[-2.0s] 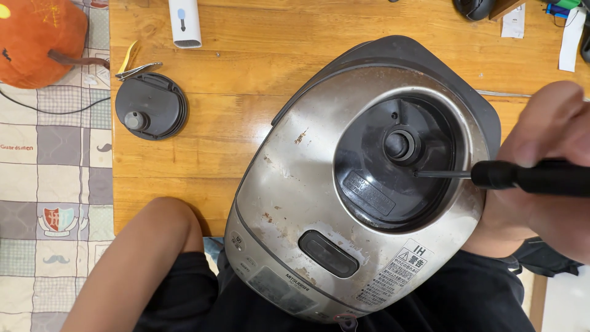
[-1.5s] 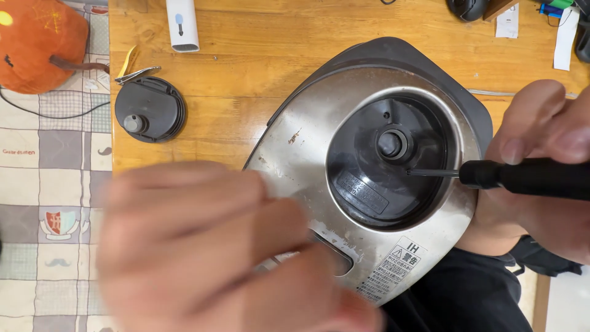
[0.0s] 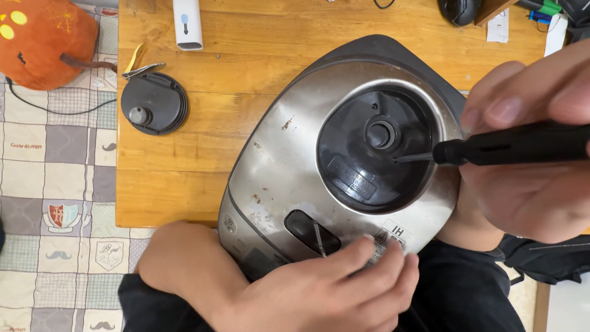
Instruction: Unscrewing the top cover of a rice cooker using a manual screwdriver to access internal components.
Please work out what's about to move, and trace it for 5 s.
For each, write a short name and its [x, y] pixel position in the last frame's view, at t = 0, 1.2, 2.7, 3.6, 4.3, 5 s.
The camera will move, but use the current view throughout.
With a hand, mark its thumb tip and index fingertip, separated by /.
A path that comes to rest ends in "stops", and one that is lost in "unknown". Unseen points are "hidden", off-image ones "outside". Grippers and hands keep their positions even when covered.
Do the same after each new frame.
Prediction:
black-handled screwdriver: [493, 148] [461, 138] [473, 143] [470, 139] [454, 170] [475, 149]
small metal hex key: [319, 240] [327, 239] [350, 232] [324, 201] [201, 104] [261, 149]
silver rice cooker: [343, 166] [308, 163] [315, 159] [313, 160] [333, 163] [344, 150]
left hand: [387, 299]/[404, 269] [402, 296]/[396, 266] [427, 300]/[444, 258] [416, 271]/[416, 251] [311, 140]/[311, 159] [355, 180]/[366, 177]
right hand: [581, 191]/[560, 133] [569, 212]/[542, 164] outside/[574, 159] [530, 220]/[503, 162] [556, 223]/[531, 162] [580, 205]/[553, 142]

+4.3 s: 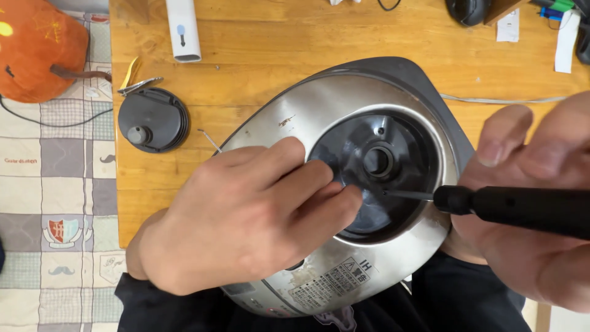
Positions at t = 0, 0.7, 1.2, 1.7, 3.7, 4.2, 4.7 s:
black-handled screwdriver: [489, 203] [509, 176] [510, 177] [511, 177] [501, 169] [496, 171] [507, 168]
small metal hex key: [211, 141] [277, 183] [306, 150] [305, 128] [311, 140] stops
silver rice cooker: [348, 184] [362, 173] [367, 166] [363, 176] [370, 179] stops
left hand: [333, 175]/[332, 194] [384, 220]/[392, 211] [388, 213]/[382, 212] [384, 196]/[365, 216] [370, 198]/[385, 209] [367, 198]/[386, 208] [363, 198]/[382, 209]
right hand: outside/[587, 206] outside outside/[561, 178] [586, 200]/outside [556, 181]/[583, 180] [561, 193]/[586, 168] [583, 229]/[586, 158]

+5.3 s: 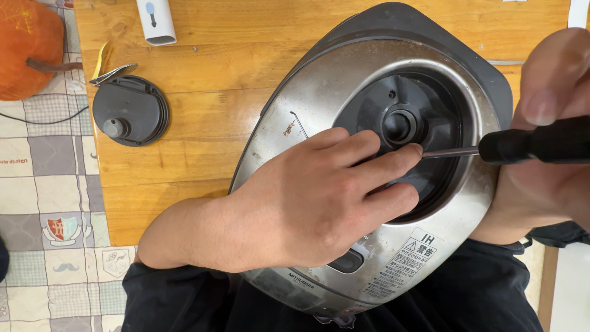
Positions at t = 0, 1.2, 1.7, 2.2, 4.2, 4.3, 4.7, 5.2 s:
black-handled screwdriver: [525, 146] [523, 148] [523, 149] [525, 154] [481, 152] [477, 153] [456, 154] [452, 159]
small metal hex key: [301, 124] [300, 124] [300, 125] [300, 125] [300, 125] [300, 125] [298, 125] [321, 164]
left hand: [359, 186]/[381, 198] [362, 187]/[381, 197] [363, 186]/[379, 197] [365, 186]/[384, 196] [359, 189]/[383, 198] [358, 190]/[382, 198] [390, 190]/[407, 193] outside/[368, 294]
right hand: [534, 171]/[580, 196] [589, 158]/[587, 157] outside/[583, 166] [547, 144]/[582, 168] outside [552, 180]/outside [577, 182]/outside outside

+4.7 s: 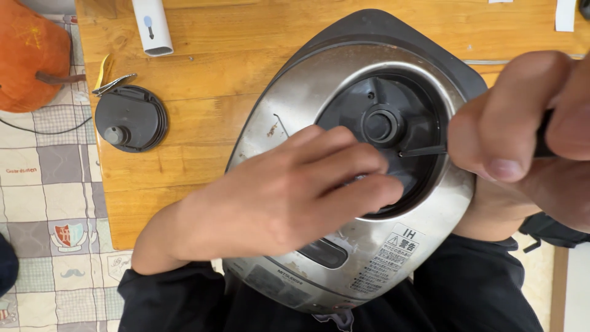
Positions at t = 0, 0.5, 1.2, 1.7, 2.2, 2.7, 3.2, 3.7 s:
black-handled screwdriver: [435, 149] [428, 153] [517, 143] [517, 145] [522, 143] [530, 132] [545, 107] [542, 104]
small metal hex key: [281, 125] [297, 161] [306, 182] [362, 187] [437, 235] hidden hidden hidden
left hand: [371, 186]/[385, 187] [364, 326]/[346, 283] [312, 289]/[394, 232] [381, 204]/[436, 185] [427, 181]/[421, 207] [459, 189]/[449, 227] [442, 175]/[451, 219] [419, 173]/[433, 224]
right hand: [548, 172]/[572, 152] outside/[552, 142] outside/[550, 127] outside/[551, 131] outside/[541, 120] outside/[541, 101] outside/[564, 62] outside/[574, 51]

